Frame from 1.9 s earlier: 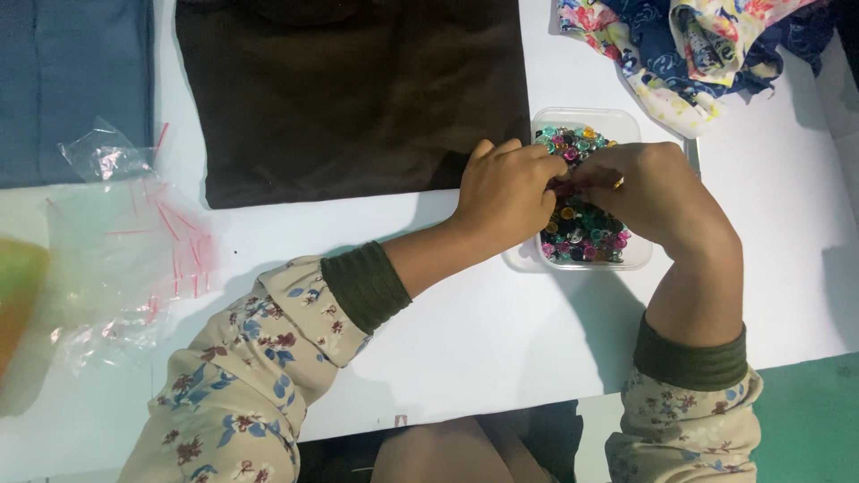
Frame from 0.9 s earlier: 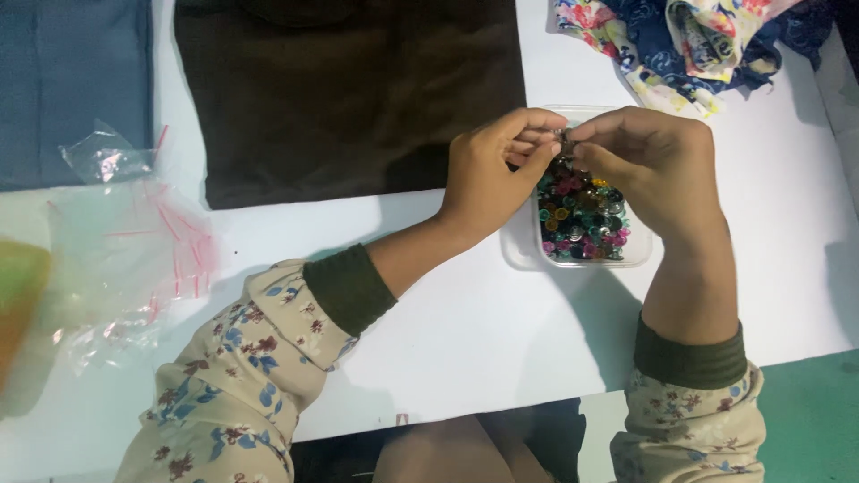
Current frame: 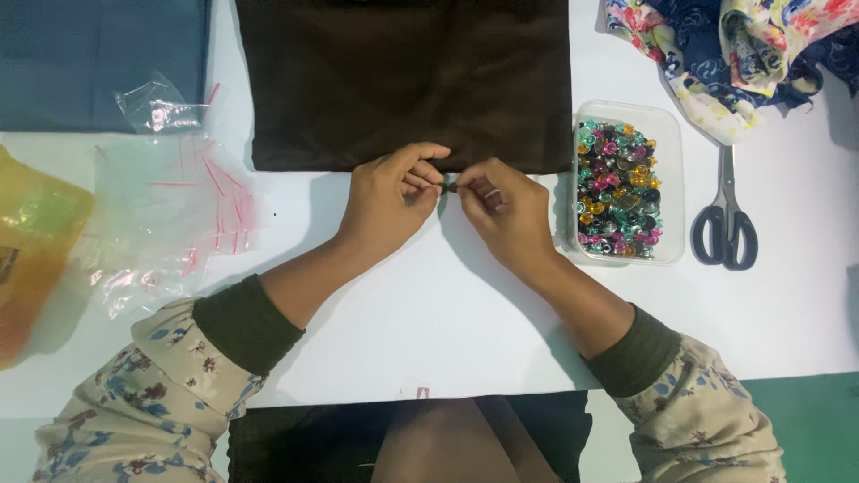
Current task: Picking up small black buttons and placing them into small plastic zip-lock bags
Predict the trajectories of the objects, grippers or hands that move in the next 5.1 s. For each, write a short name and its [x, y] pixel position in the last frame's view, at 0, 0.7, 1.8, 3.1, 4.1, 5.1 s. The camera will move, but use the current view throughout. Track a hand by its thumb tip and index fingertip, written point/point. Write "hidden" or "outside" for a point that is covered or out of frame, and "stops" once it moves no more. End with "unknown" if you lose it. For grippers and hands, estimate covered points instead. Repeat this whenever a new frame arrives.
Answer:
left hand: [434, 189]/[445, 155] [486, 176]/[507, 157] [589, 153]/[594, 153] [612, 162]/[628, 153] [619, 156]/[636, 140] [611, 151]/[610, 167]
right hand: [466, 192]/[461, 182] [533, 163]/[519, 166] [638, 148]/[632, 159] [638, 182]/[633, 155] [640, 162]/[635, 145] [658, 159]/[624, 144]

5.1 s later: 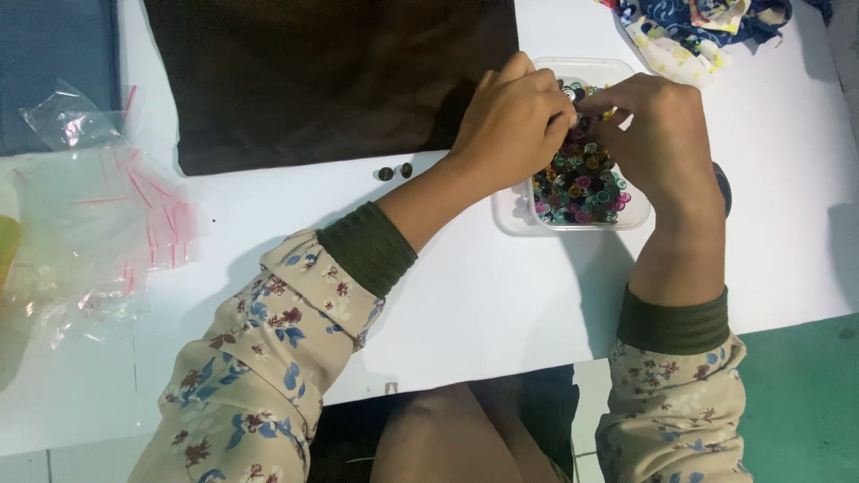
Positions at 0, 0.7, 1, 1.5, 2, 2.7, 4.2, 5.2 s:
small black button: hidden hidden hidden hidden [466, 209] [389, 178] stops
left hand: [563, 111]/[566, 129] [570, 103]/[569, 106] [566, 106]/[559, 109] [570, 105]/[562, 110] [451, 225]/[454, 223] [375, 188]/[379, 172] [543, 96]/[555, 100] [574, 129]/[578, 103]
right hand: [616, 114]/[578, 101] [600, 108]/[598, 96] [613, 103]/[595, 92] [593, 104]/[580, 105] [473, 146]/[461, 152] [415, 178]/[412, 169] [593, 109]/[573, 86] [614, 105]/[592, 85]

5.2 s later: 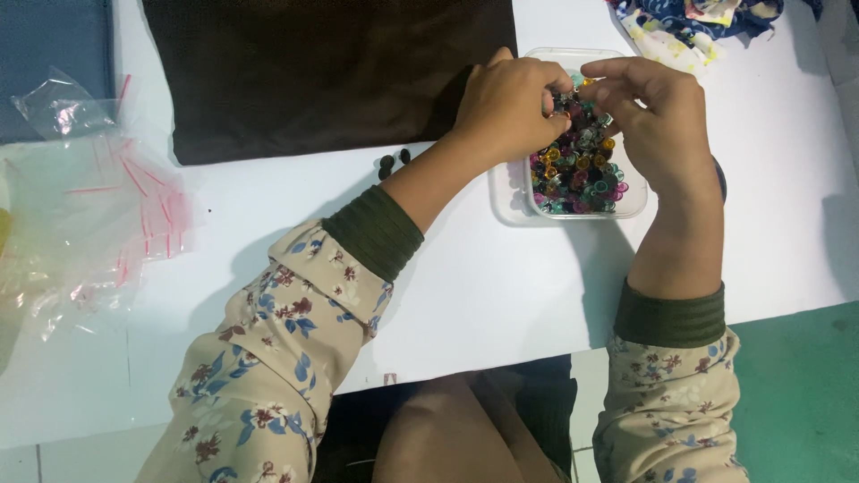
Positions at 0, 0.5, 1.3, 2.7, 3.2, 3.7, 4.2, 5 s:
small black button: hidden hidden hidden [564, 115] [564, 113] [567, 107] [568, 110] [383, 169]
left hand: [567, 119]/[571, 93] [551, 114]/[564, 116] [558, 120]/[559, 124] [573, 98]/[546, 108] [572, 95]/[546, 103] [573, 89]/[551, 87] [576, 93]/[551, 88] [379, 154]/[362, 167]
right hand: [606, 94]/[585, 74] [585, 122]/[574, 108] [588, 91]/[592, 90] [603, 135]/[588, 137] [602, 111]/[597, 113] [599, 97]/[600, 96] [599, 112]/[597, 112] [421, 161]/[423, 164]

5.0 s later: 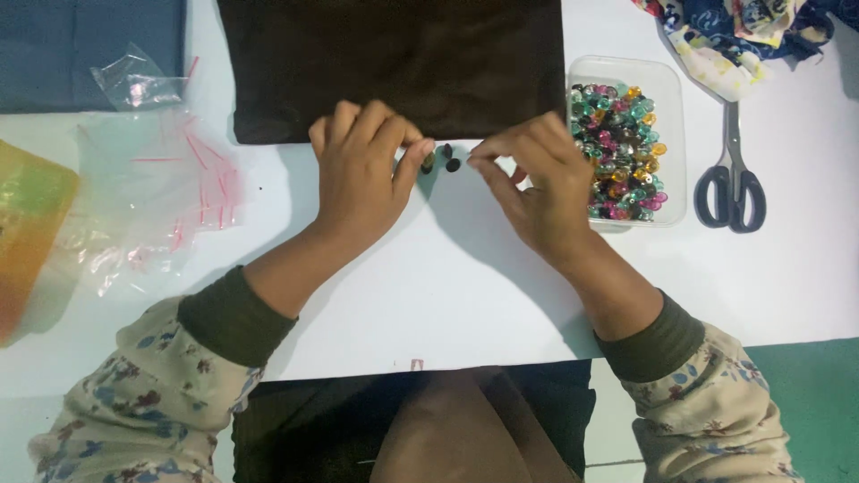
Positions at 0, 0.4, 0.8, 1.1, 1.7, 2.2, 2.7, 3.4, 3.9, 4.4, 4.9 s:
small black button: hidden hidden hidden hidden hidden hidden hidden hidden [490, 144] [429, 192] [427, 190]
small black button: hidden hidden hidden hidden hidden hidden hidden hidden [503, 147] [443, 189] [443, 188]
left hand: [429, 143]/[411, 155] [426, 160]/[412, 169] [425, 163]/[418, 165] [422, 155]/[420, 146] [505, 149]/[506, 148] [603, 139]/[605, 129] [593, 134]/[593, 142] [592, 93]/[592, 98] [478, 137]/[477, 146] [419, 197]/[415, 194] [303, 146]/[308, 135]
right hand: [472, 151]/[474, 154] [453, 170]/[457, 164] [454, 171]/[455, 164] [466, 158]/[467, 150] [635, 94]/[617, 86] [636, 130]/[630, 126] [644, 131]/[632, 132] [635, 93]/[636, 99] [516, 150]/[513, 151] [456, 186]/[456, 182] [395, 220]/[386, 213]

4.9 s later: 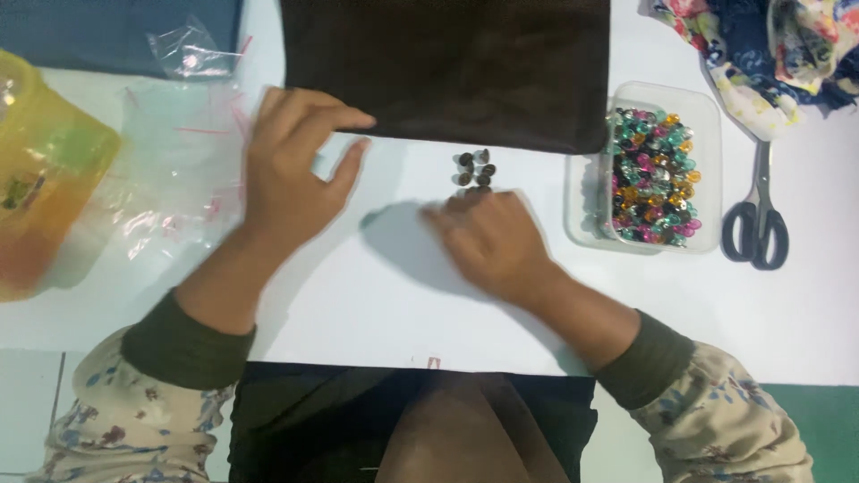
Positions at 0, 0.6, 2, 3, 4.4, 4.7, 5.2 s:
small clear zip-lock bag: hidden [229, 169] [257, 168] [275, 146] [405, 170] [405, 186] [386, 186]
left hand: [359, 132]/[367, 121] [250, 176]/[232, 141] [264, 180]/[245, 154] [286, 146]/[260, 110] [403, 164]/[387, 170] [409, 178]/[396, 184] [406, 205]/[426, 164]
right hand: [436, 215]/[432, 206] [297, 164]/[237, 117] [292, 167]/[267, 139] [294, 129]/[302, 128] [411, 195]/[411, 177] [401, 198]/[409, 184] [390, 224]/[394, 189]

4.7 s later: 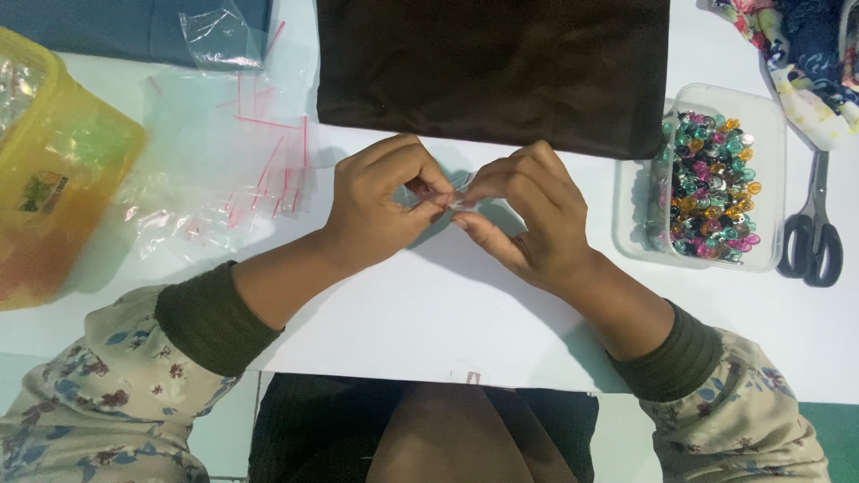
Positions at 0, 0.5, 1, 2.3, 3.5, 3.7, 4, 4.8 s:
small clear zip-lock bag: [454, 197] [436, 198] [432, 203] [437, 214] [442, 173] [443, 171] [447, 172] [449, 181]
left hand: [453, 186]/[441, 194] [459, 220]/[478, 175] [453, 237]/[472, 178] [450, 238]/[475, 147] [481, 203]/[461, 137] [479, 201]/[458, 136] [481, 203]/[460, 134] [481, 216]/[468, 141]
right hand: [453, 213]/[461, 197] [439, 240]/[444, 201] [448, 247]/[450, 207] [465, 212]/[468, 206] [504, 170]/[501, 161] [509, 170]/[499, 165] [505, 147]/[503, 137] [542, 144]/[543, 138]

